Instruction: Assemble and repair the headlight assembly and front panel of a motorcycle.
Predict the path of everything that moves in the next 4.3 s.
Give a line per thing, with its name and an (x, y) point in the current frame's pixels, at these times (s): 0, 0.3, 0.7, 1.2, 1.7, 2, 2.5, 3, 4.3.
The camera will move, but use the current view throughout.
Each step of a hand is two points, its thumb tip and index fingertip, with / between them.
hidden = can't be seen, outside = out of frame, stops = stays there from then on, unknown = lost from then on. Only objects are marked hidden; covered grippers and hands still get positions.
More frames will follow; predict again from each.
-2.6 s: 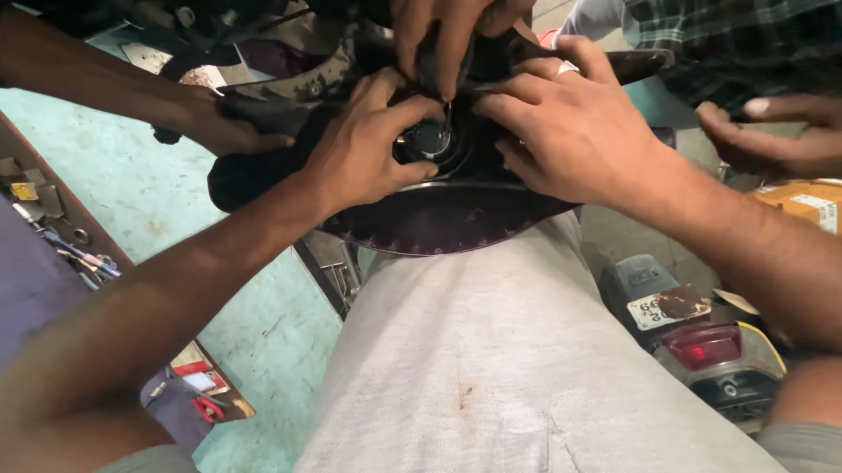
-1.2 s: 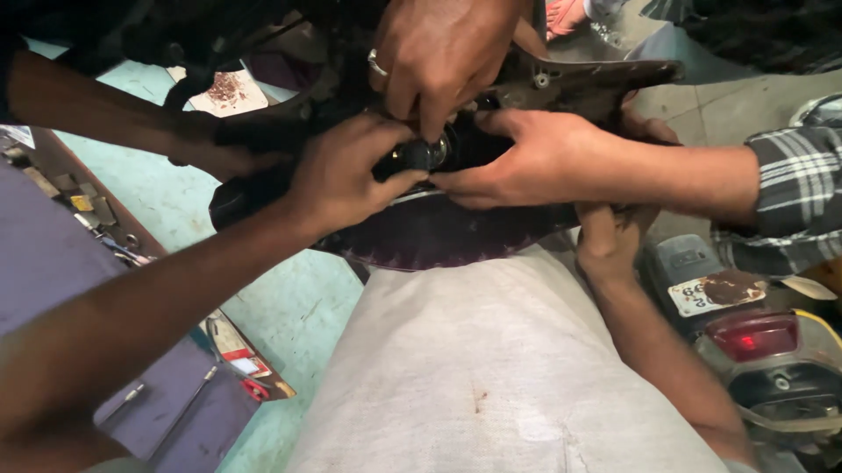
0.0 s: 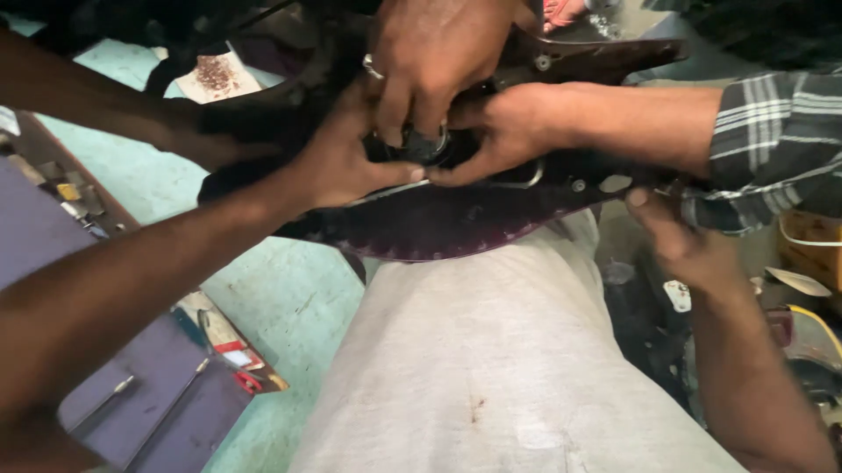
black and maroon headlight housing panel: (445, 167) (449, 163) (450, 161) (455, 161) (456, 162) (459, 160) (446, 157) (428, 157) (434, 153)
left hand: (418, 172)/(413, 104) (415, 168)/(420, 125) (422, 183)/(427, 139) (424, 183)/(417, 155) (426, 179)/(427, 143) (427, 178)/(422, 144) (425, 171)/(421, 122) (426, 160)/(425, 122) (428, 138)/(428, 106)
right hand: (635, 192)/(636, 158) (628, 185)/(630, 123) (635, 179)/(630, 124) (643, 178)/(646, 110) (642, 181)/(640, 119) (646, 179)/(651, 112) (547, 143)/(525, 126) (504, 152)/(463, 121) (493, 115)/(446, 107)

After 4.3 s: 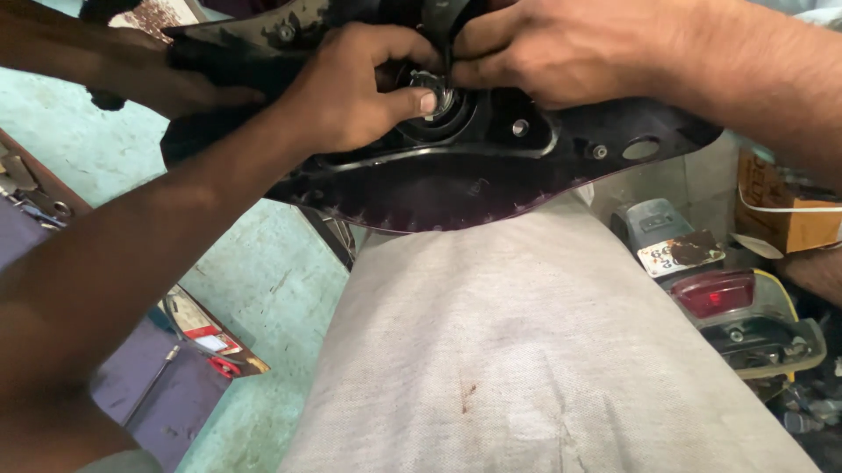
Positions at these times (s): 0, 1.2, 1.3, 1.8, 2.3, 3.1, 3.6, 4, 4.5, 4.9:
black and maroon headlight housing panel: (441, 121) (441, 115) (441, 116) (442, 122) (446, 123) (419, 115) (426, 96) (424, 89) (422, 80) (420, 69)
left hand: (436, 103)/(435, 63) (441, 93)/(434, 63) (443, 91)/(436, 63) (442, 100)/(437, 71) (446, 105)/(441, 74) (430, 87)/(433, 44) (442, 89)/(437, 40) (438, 81)/(436, 30) (431, 65)/(432, 1) (429, 63)/(432, 4)
right hand: (514, 78)/(458, 65) (516, 74)/(471, 74) (507, 58)/(468, 75) (508, 60)/(469, 78) (515, 71)/(478, 82) (503, 128)/(501, 101) (501, 123)/(490, 87) (494, 121)/(480, 61) (475, 100)/(467, 47) (475, 99)/(461, 39)

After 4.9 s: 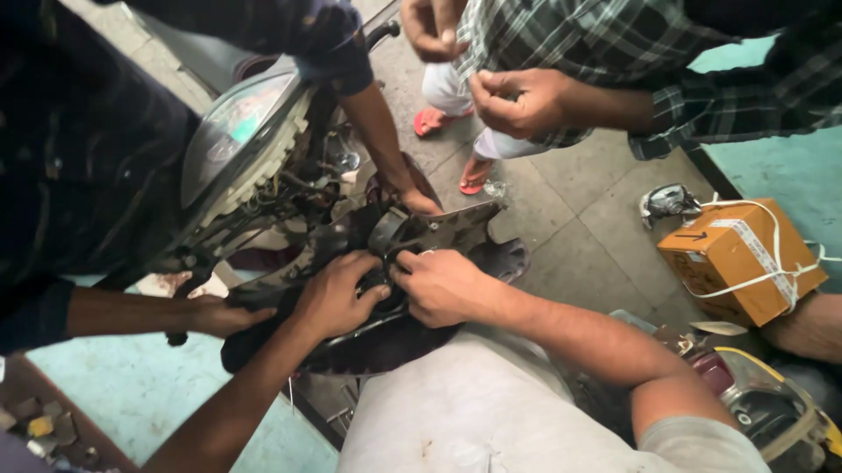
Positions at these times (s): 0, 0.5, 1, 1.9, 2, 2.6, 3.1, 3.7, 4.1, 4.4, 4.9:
black and maroon headlight housing panel: (379, 296) (380, 298) (379, 296) (382, 291) (387, 291) (397, 284) (394, 286) (384, 281) stops
right hand: (414, 303)/(396, 276) (413, 304)/(397, 278) (414, 304)/(397, 275) (416, 299)/(403, 268) (418, 299)/(406, 269) (600, 151)/(621, 114) (573, 163)/(595, 115) (468, 260)/(442, 236) (431, 291)/(410, 272) (434, 286)/(408, 260) (588, 149)/(597, 144)

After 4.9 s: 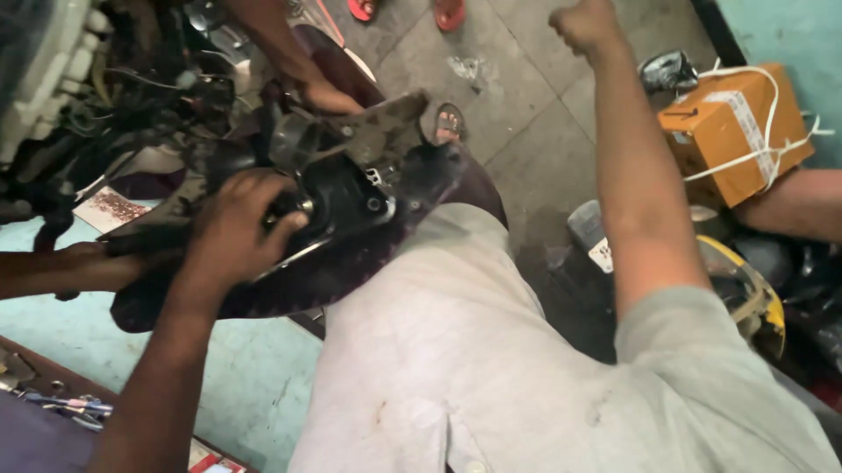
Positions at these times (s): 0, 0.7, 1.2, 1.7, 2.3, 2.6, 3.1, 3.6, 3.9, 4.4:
black and maroon headlight housing panel: (305, 226) (310, 215) (287, 228) (322, 219) (325, 205) (310, 220) (294, 218) (304, 219) (315, 221) (314, 224)
left hand: (306, 223)/(293, 189) (301, 216)/(290, 182) (274, 231)/(264, 195) (306, 228)/(296, 192) (318, 203)/(306, 163) (311, 216)/(298, 176) (297, 217)/(285, 182) (299, 220)/(286, 185) (311, 222)/(299, 187) (315, 223)/(303, 189)
right hand: (554, 23)/(565, 15) (485, 160)/(486, 155) (501, 93)/(506, 89) (486, 66)/(480, 58) outside outside outside outside outside outside

